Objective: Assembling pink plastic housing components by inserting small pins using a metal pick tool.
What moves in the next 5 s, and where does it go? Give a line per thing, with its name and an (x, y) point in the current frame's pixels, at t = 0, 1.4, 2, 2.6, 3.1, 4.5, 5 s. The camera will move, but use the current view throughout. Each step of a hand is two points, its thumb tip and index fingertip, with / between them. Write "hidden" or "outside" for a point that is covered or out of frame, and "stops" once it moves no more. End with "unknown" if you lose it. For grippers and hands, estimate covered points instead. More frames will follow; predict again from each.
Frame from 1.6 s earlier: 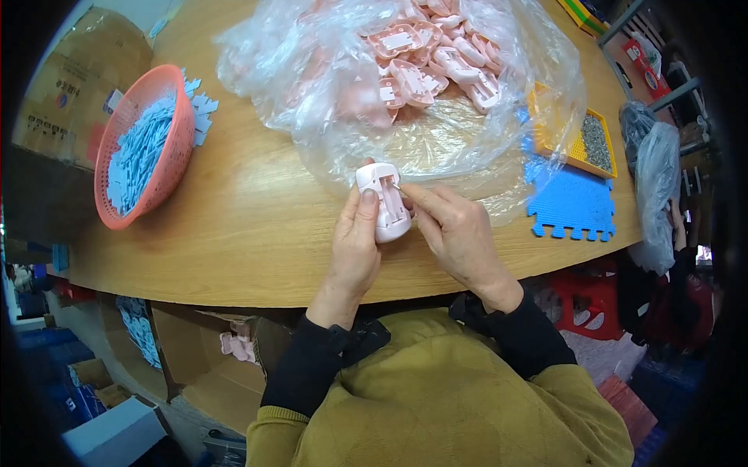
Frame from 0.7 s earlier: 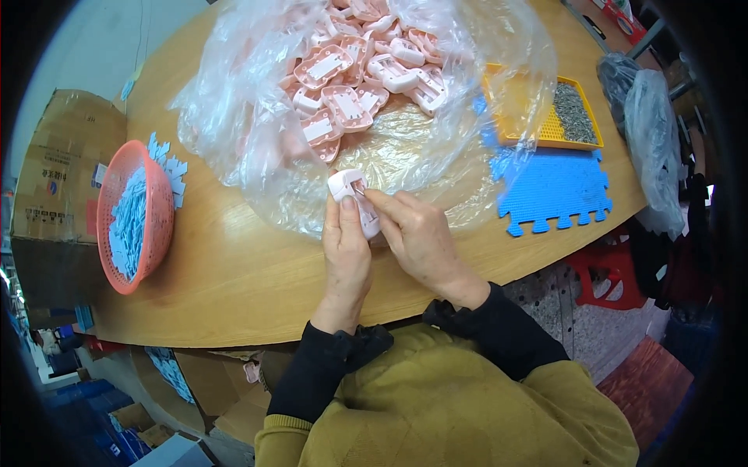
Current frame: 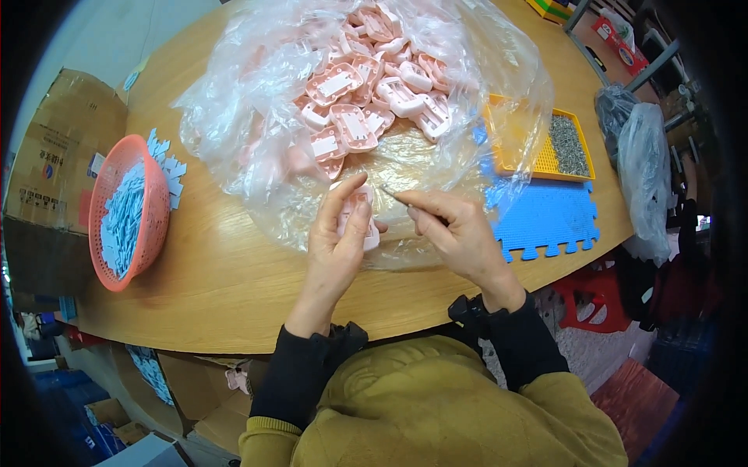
pink plastic housing: (359, 217) (271, 255) (258, 259) (230, 285) (265, 305) (319, 348) (323, 352)
metal pick tool: (395, 196) hidden hidden hidden (312, 228) (467, 325) (451, 343)
left hand: (366, 205)/(364, 178) (285, 271)/(274, 264) (271, 271)/(264, 259) (247, 283)/(225, 258) (257, 305)/(233, 272) (304, 347)/(285, 296) (316, 352)/(299, 308)
right hand: (417, 212)/(401, 192) (417, 115)/(417, 103) (309, 232)/(314, 222) (371, 192)/(364, 179) (325, 236)/(322, 228) (473, 337)/(469, 329) (452, 348)/(452, 344)

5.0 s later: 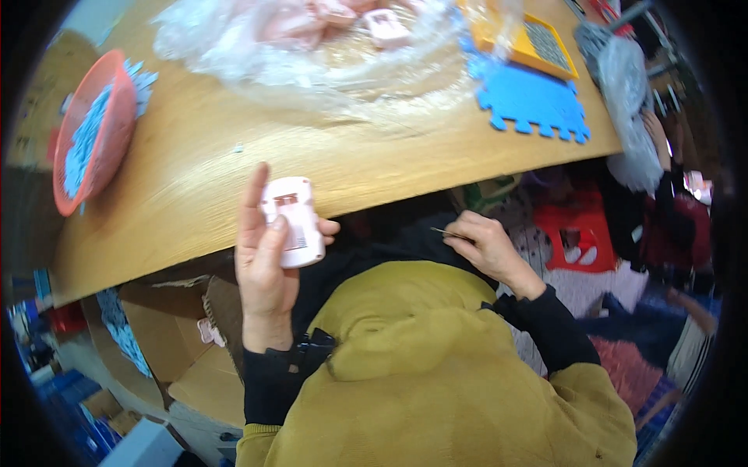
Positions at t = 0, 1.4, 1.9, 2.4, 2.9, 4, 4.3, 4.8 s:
pink plastic housing: (293, 221) (274, 182) (291, 192) (293, 193) (290, 193) (286, 193) (280, 192) (278, 191)
metal pick tool: (450, 233) (300, 140) (287, 134) (283, 160) (273, 166) (267, 161) (257, 166) (259, 158)
small metal spring contact: hidden (296, 176) (280, 161) (274, 170) (275, 169) (273, 166) (266, 165) (265, 165)
left hand: (284, 214)/(265, 164) (292, 184)/(293, 179) (275, 197)/(261, 157) (272, 191)/(277, 158) (273, 191)/(275, 156) (277, 191)/(269, 153) (259, 187)/(268, 155) (257, 189)/(265, 154)
right hand: (451, 241)/(451, 235) (304, 168)/(303, 166) (293, 158)/(293, 151) (286, 168)/(286, 156) (288, 167)/(284, 154) (286, 162)/(288, 149) (276, 171)/(275, 153) (285, 162)/(280, 151)

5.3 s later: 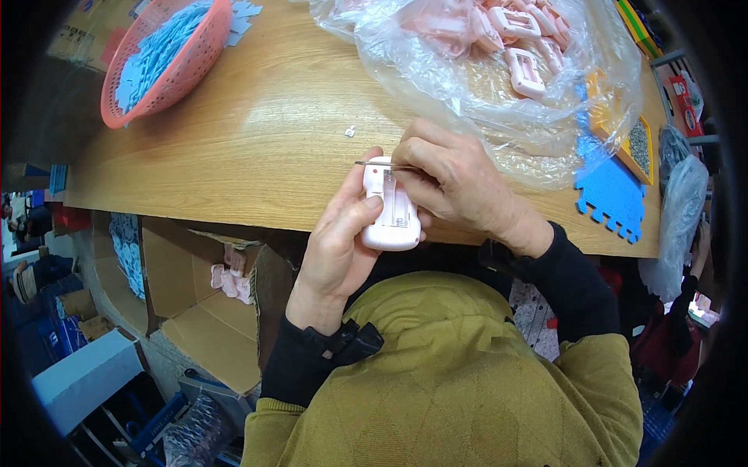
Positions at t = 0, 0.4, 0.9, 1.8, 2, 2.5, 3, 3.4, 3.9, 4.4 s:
pink plastic housing: (390, 203) (397, 203) (400, 202) (374, 210) (367, 219) (296, 201) (311, 191) (325, 187) (345, 191) (383, 189)
metal pick tool: (383, 163) (392, 155) (401, 145) (346, 166) (339, 179) (347, 114) (339, 115) (330, 138) (356, 189) (406, 130)
small metal contact plate: (349, 131) (349, 131) (349, 131) (349, 131) (349, 131) (350, 134) (333, 143) (328, 159) (360, 158) (396, 159)
left hand: (377, 198)/(389, 154) (383, 192)/(378, 152) (399, 199)/(397, 146) (370, 207)/(376, 193) (361, 217)/(369, 195) (288, 204)/(301, 179) (288, 194)/(306, 165) (307, 190)/(322, 160) (329, 193)/(342, 162) (375, 195)/(380, 155)
right hand: (401, 180)/(402, 165) (407, 183)/(413, 171) (410, 170)/(401, 150) (372, 191)/(379, 170) (363, 203)/(372, 181) (353, 142)/(354, 123) (344, 139)/(343, 131) (334, 161)/(340, 147) (380, 193)/(360, 167) (404, 157)/(406, 149)

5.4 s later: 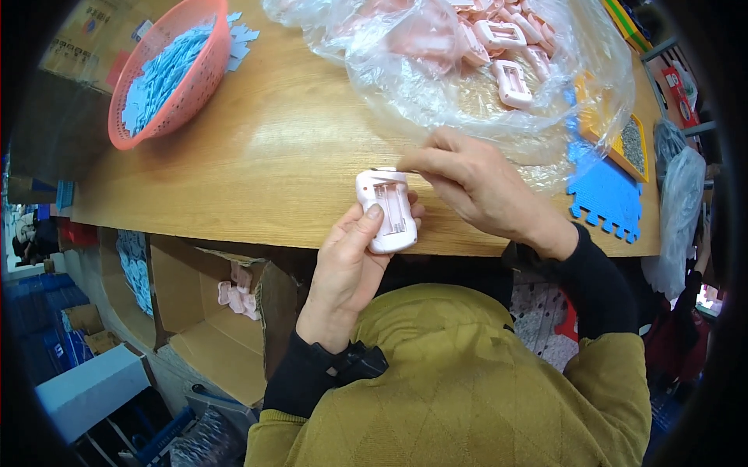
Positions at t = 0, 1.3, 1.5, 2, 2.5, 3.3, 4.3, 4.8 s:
pink plastic housing: (387, 210) (386, 207) (383, 206) (385, 201) (314, 231) hidden hidden hidden
metal pick tool: (394, 169) (422, 148) (395, 164) (392, 162) (377, 186) hidden (431, 144) (431, 144)
left hand: (379, 203)/(400, 186) (386, 210)/(390, 179) (385, 215)/(384, 179) (387, 213)/(384, 178) (308, 251)/(301, 214) (323, 286)/(305, 260) (394, 277)/(395, 240) (457, 236)/(463, 173)
right hand: (420, 188)/(399, 162) (427, 182)/(417, 158) (407, 184)/(394, 158) (404, 186)/(397, 163) (393, 198)/(383, 165) (520, 133)/(507, 117) (497, 238)/(504, 216) (527, 321)/(512, 292)

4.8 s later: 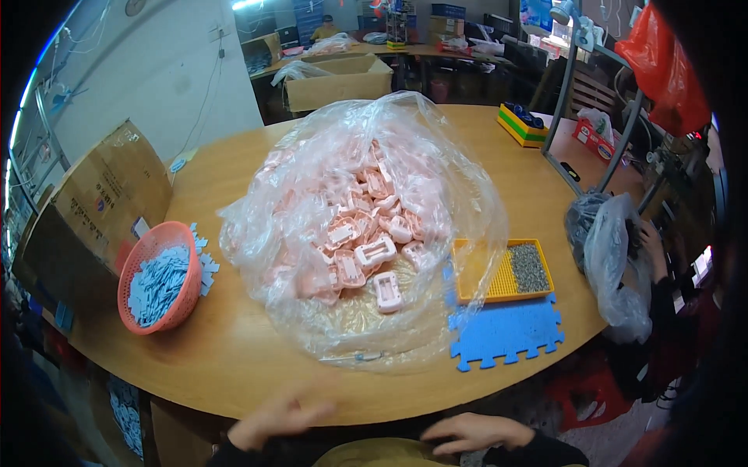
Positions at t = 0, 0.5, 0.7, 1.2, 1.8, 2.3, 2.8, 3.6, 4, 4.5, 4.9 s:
metal pick tool: (356, 356) (356, 356) (356, 356) (356, 356) hidden hidden hidden (411, 285) (358, 292) hidden hidden
clear plastic bag of pink housings: (365, 228) (349, 225) (352, 227) (353, 216) (367, 253) (366, 222) stops
pink plastic housing: hidden hidden hidden hidden hidden hidden hidden (289, 314) (304, 311) (311, 313) (316, 324)
left hand: (337, 413)/(336, 377) (266, 221)/(247, 199) (268, 204)/(260, 196) (287, 150)/(299, 150) (325, 354)/(317, 306) (324, 264)/(307, 224) (357, 275)/(350, 267) (287, 304)/(287, 294) (286, 300)/(300, 290) (294, 300)/(307, 287) (298, 311)/(322, 313)
right hand: (436, 455)/(424, 438) (425, 172)/(441, 146) (427, 166)/(435, 164) (390, 132)/(387, 129) (391, 338)/(371, 289) (369, 247)/(355, 214) (447, 309)/(442, 298) (385, 297)/(383, 289) (336, 299)/(337, 291) (366, 305)/(370, 304) (354, 357)/(352, 340)

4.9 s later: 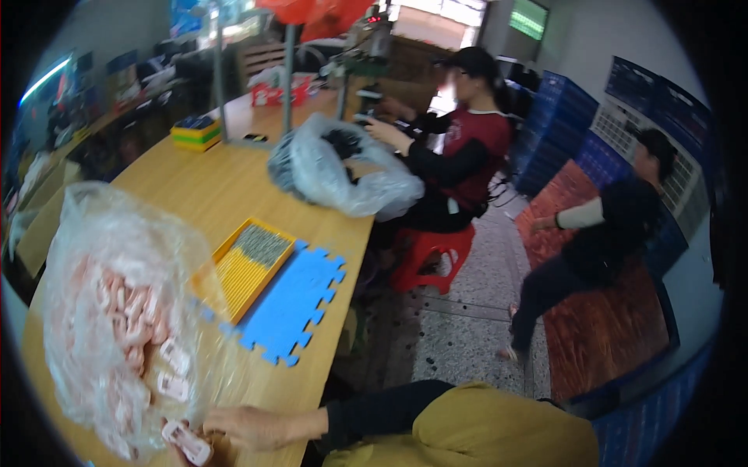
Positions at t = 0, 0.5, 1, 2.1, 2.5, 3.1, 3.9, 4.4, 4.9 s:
metal pick tool: hidden hidden hidden hidden (183, 442) (192, 454) (200, 453) stops
pink plastic housing: (187, 442) (182, 436) (186, 437) (188, 454) (212, 463) outside outside stops
left hand: (167, 448)/(180, 430) (169, 440)/(175, 422) (178, 438)/(172, 422) (173, 456)/(165, 446) outside outside outside stops
right hand: (222, 440)/(205, 431) (230, 449)/(215, 435) (185, 440)/(177, 431) (177, 452)/(181, 455) (199, 451)/(191, 455) (204, 456)/(202, 466) (206, 455)/(212, 465) (208, 459)/(211, 466) (212, 461)/outside

